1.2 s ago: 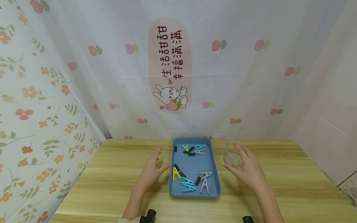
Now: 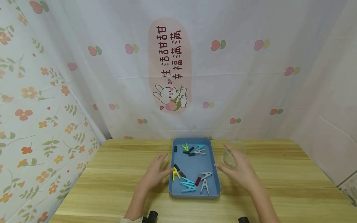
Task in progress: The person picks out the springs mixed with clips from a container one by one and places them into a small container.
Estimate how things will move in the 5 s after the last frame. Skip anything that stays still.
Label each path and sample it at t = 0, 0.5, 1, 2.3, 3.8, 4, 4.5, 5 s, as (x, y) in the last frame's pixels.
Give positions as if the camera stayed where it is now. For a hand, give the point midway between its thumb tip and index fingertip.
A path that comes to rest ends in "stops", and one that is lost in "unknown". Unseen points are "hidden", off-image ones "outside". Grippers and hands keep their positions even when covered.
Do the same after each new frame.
right hand: (222, 155) (216, 158) (210, 162) (205, 167) (200, 178) (200, 179) (199, 183) (200, 184)

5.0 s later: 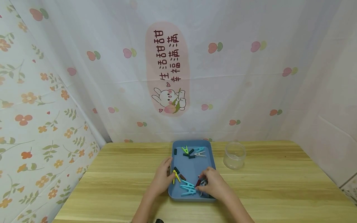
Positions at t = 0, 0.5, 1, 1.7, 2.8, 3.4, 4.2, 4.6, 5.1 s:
red spring: (199, 183) (198, 183) (198, 183) (198, 183) (197, 181) (198, 176) (209, 165) (212, 164) (214, 163)
right hand: (200, 187) (200, 187) (199, 188) (199, 187) (198, 185) (200, 180) (211, 170) (214, 167) (216, 165)

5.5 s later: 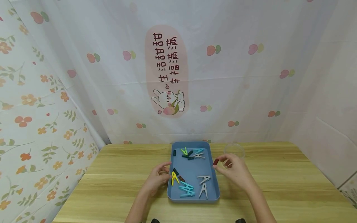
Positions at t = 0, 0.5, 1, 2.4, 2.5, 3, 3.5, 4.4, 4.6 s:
red spring: (216, 162) (219, 160) (221, 159) (231, 155) (232, 155) (235, 154) (237, 154) stops
right hand: (217, 165) (221, 164) (223, 162) (233, 157) (234, 157) (236, 157) (238, 156) stops

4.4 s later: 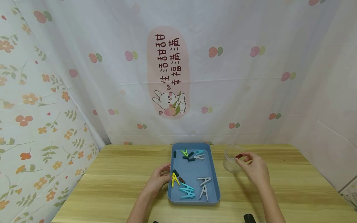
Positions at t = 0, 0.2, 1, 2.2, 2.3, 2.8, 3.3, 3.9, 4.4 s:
red spring: (239, 156) (239, 156) (239, 156) (237, 157) (231, 157) stops
right hand: (240, 159) (241, 158) (241, 158) (242, 156) (242, 156) (241, 155) (239, 154) (236, 154) (231, 155)

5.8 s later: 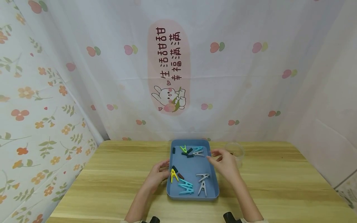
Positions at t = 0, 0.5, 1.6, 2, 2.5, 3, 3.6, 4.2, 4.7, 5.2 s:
right hand: (211, 156) (202, 159) (188, 167) (186, 171) (186, 175) (183, 177) (182, 179) (182, 177) (181, 175) (183, 172)

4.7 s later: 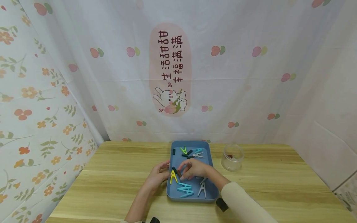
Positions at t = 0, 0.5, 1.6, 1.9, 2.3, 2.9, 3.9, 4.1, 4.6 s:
brown spring: (180, 175) (180, 171) (182, 167) (183, 166) (184, 163) (187, 162) (193, 160) (195, 160) (198, 161)
right hand: (181, 176) (183, 173) (183, 169) (185, 168) (186, 166) (189, 164) (195, 162) (197, 162) (200, 162)

